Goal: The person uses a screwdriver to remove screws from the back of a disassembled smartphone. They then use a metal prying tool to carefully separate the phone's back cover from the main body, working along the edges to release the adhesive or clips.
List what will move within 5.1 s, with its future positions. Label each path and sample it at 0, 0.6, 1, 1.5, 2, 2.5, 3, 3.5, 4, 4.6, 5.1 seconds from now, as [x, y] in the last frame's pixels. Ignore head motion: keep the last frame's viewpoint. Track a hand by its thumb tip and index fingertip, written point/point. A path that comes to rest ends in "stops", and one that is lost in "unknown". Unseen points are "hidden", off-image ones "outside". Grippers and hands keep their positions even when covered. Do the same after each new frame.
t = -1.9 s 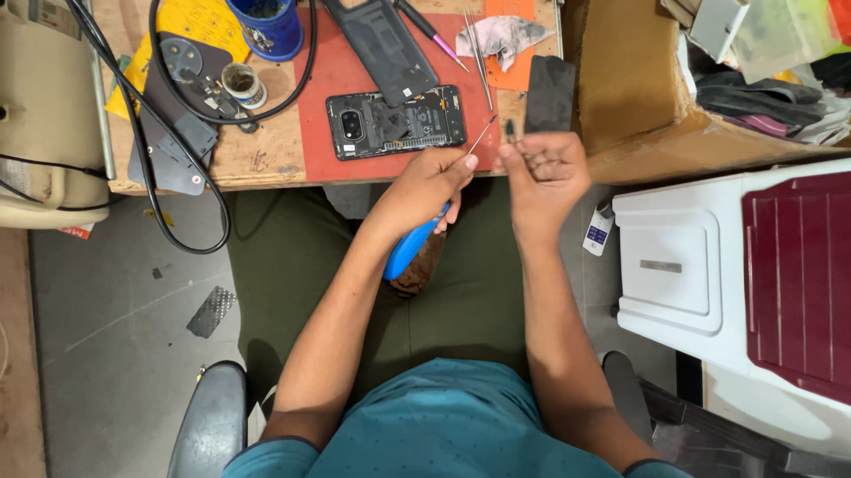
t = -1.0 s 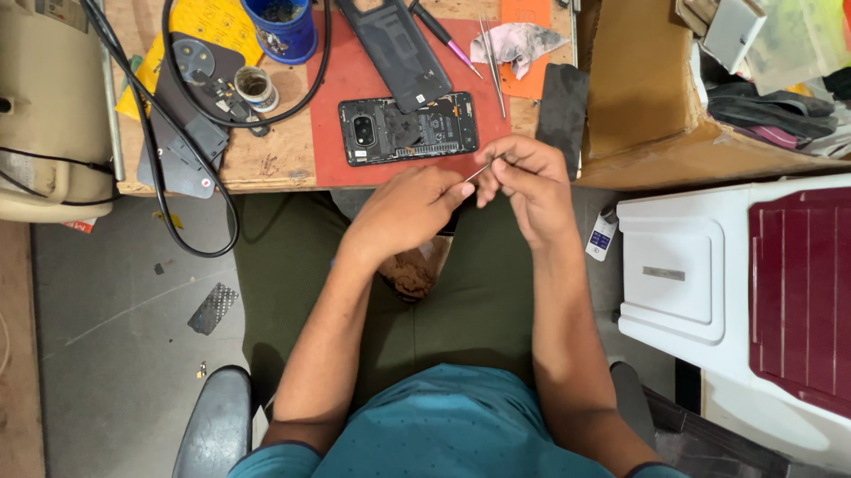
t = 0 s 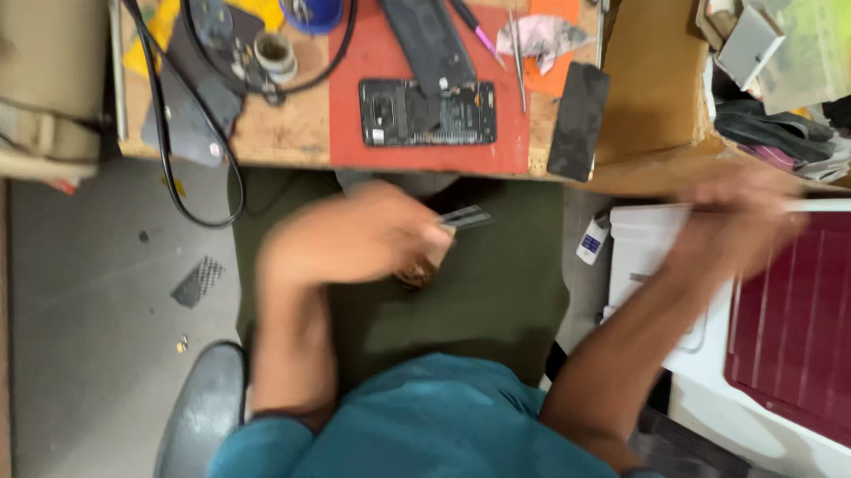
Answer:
blue-handled tool with thin metal shaft: [449, 219] [284, 277] [439, 239] [269, 294] [278, 293] [409, 248] [442, 237] [285, 292] [428, 221] [280, 298] [420, 222]
small metal scalpel blade: hidden [491, 200] [489, 202] [486, 205] [487, 214] [476, 220] [464, 226] hidden hidden hidden hidden
left hand: [436, 227]/[429, 242] [453, 229]/[432, 244] [416, 244]/[399, 260] [435, 235]/[417, 250] [451, 241]/[424, 268] [415, 266]/[407, 271] [434, 248]/[419, 262] [430, 257]/[417, 263] [413, 239]/[401, 255] [436, 236]/[421, 254] [410, 240]/[399, 252]
right hand: [707, 191]/[700, 182] [481, 206]/[469, 197] [691, 157]/[656, 155] [490, 210]/[470, 196] [491, 216]/[475, 216] [722, 169]/[718, 165] [474, 229]/[452, 213] [622, 184]/[603, 178] [485, 216]/[461, 180] [499, 196]/[485, 200] [566, 184]/[554, 156]

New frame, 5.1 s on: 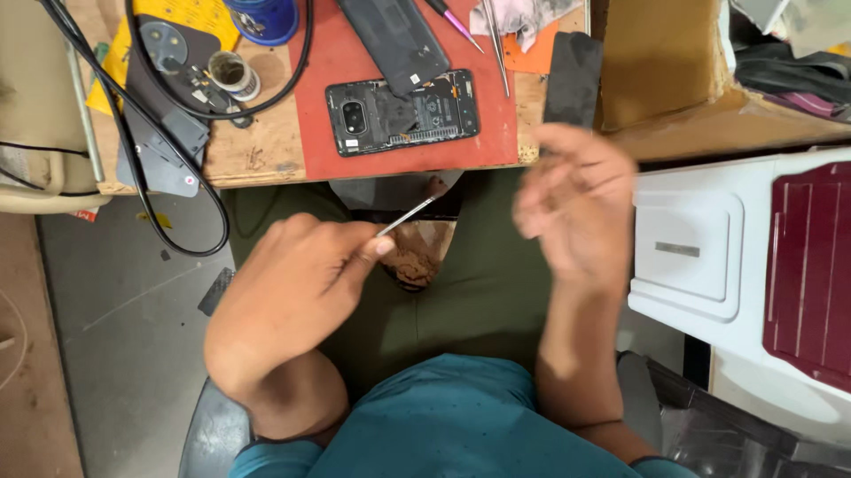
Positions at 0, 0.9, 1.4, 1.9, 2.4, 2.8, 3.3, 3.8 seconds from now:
blue-handled tool with thin metal shaft: [396, 223] [360, 246] [333, 265] [395, 238] [395, 258] [414, 258] [411, 204] [453, 229]
small metal scalpel blade: hidden hidden [560, 100] [529, 92] stops
left hand: [384, 244]/[377, 256] [366, 263]/[362, 262] [386, 209]/[368, 247] [436, 156]/[428, 178] [443, 182]/[427, 219] [467, 196]/[451, 227] [405, 123]/[425, 125] [375, 160]/[362, 94]
right hand: [559, 171]/[546, 139] [678, 97]/[671, 106] [542, 86]/[548, 79] [487, 122]/[478, 109] [685, 31]/[642, 58] [559, 71]/[539, 89] [432, 180]/[391, 166] [441, 219]/[447, 213]

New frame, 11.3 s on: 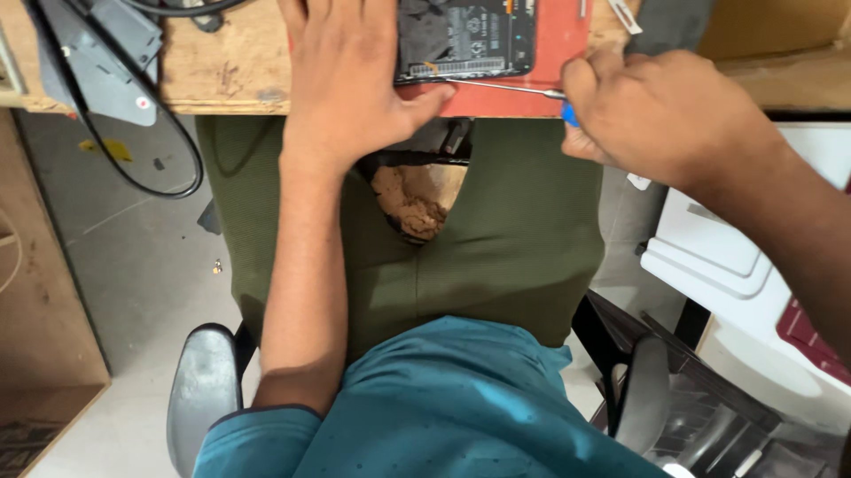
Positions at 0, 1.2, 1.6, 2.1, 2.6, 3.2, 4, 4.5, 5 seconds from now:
blue-handled tool with thin metal shaft: [569, 109] [548, 101] [559, 98] [535, 100] [563, 102] [568, 100] [573, 103] [587, 93] [585, 96]
left hand: [434, 89]/outside [407, 92]/outside [407, 103]/outside [411, 110]/outside [411, 109]/outside [414, 100]/outside [415, 96]/outside [416, 95]/outside [452, 89]/outside
right hand: [573, 136]/[614, 91] [558, 106]/[596, 78] [560, 126]/[601, 72] [538, 119]/[574, 77] [563, 120]/[602, 70] [569, 111]/[604, 74] [575, 124]/[600, 77] [587, 116]/[613, 62] [584, 124]/[621, 68]

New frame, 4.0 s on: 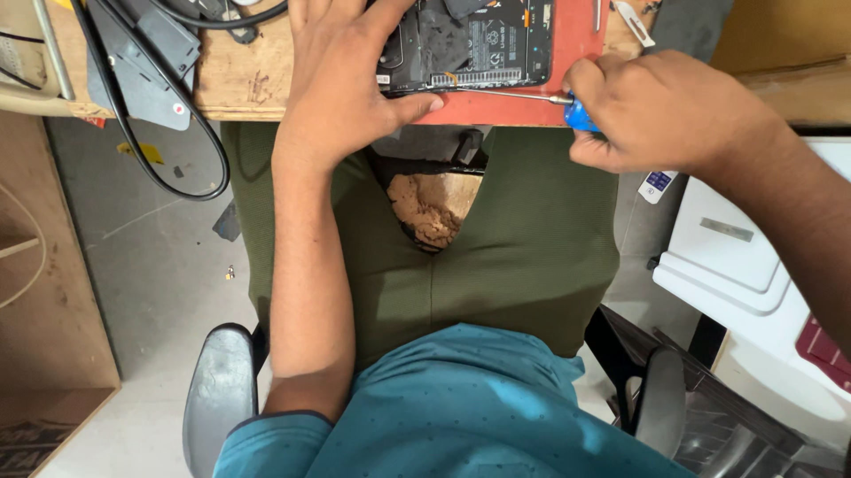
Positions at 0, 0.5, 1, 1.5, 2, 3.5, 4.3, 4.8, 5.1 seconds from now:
blue-handled tool with thin metal shaft: [578, 113] [592, 104] [590, 106] [582, 112] [572, 114] [564, 114] [567, 112] [560, 113] [561, 119]
left hand: [427, 106]/outside [428, 105]/outside [463, 98]/outside [443, 100]/outside [450, 98]/outside [451, 95]/outside [450, 108]/outside [449, 113]/outside [404, 114]/outside
right hand: [580, 133]/[605, 88] [592, 126]/[617, 74] [589, 133]/[624, 81] [582, 134]/[621, 90] [573, 136]/[618, 90] [569, 141]/[606, 88] [569, 138]/[610, 86] [567, 136]/[590, 82] [562, 141]/[589, 88]

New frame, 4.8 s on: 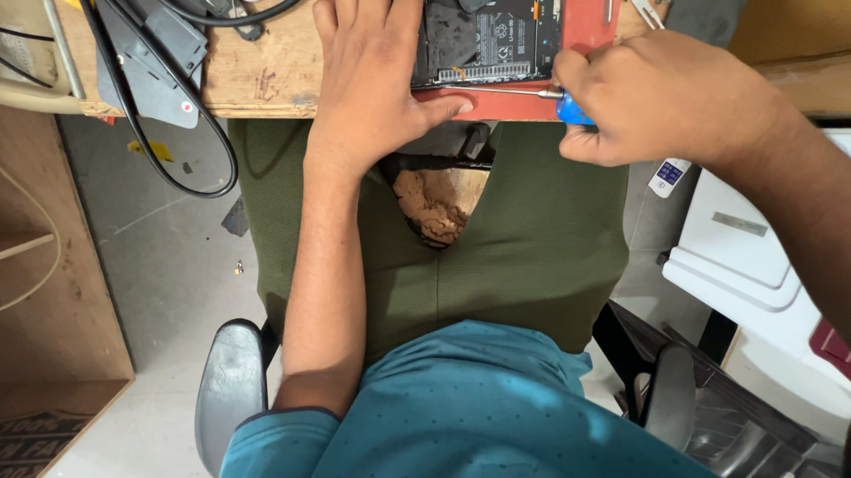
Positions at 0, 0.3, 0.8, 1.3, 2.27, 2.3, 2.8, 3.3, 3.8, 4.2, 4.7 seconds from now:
blue-handled tool with thin metal shaft: [570, 108] [571, 114] [557, 112] [583, 105] [609, 81] [609, 80] [606, 84] stops
left hand: [457, 108]/outside [413, 109]/outside [412, 108]/outside [410, 108]/outside [406, 107]/outside [407, 107]/outside [448, 101]/outside [470, 89]/outside stops
right hand: [577, 132]/[601, 76] [572, 137]/[600, 82] [562, 137]/[599, 89] [585, 132]/[626, 80] [612, 100]/[637, 49] [613, 102]/[638, 51] [610, 94]/[644, 52] [609, 96]/[643, 53] [607, 92]/[643, 54] [608, 92]/[638, 54] [607, 92]/[633, 56]

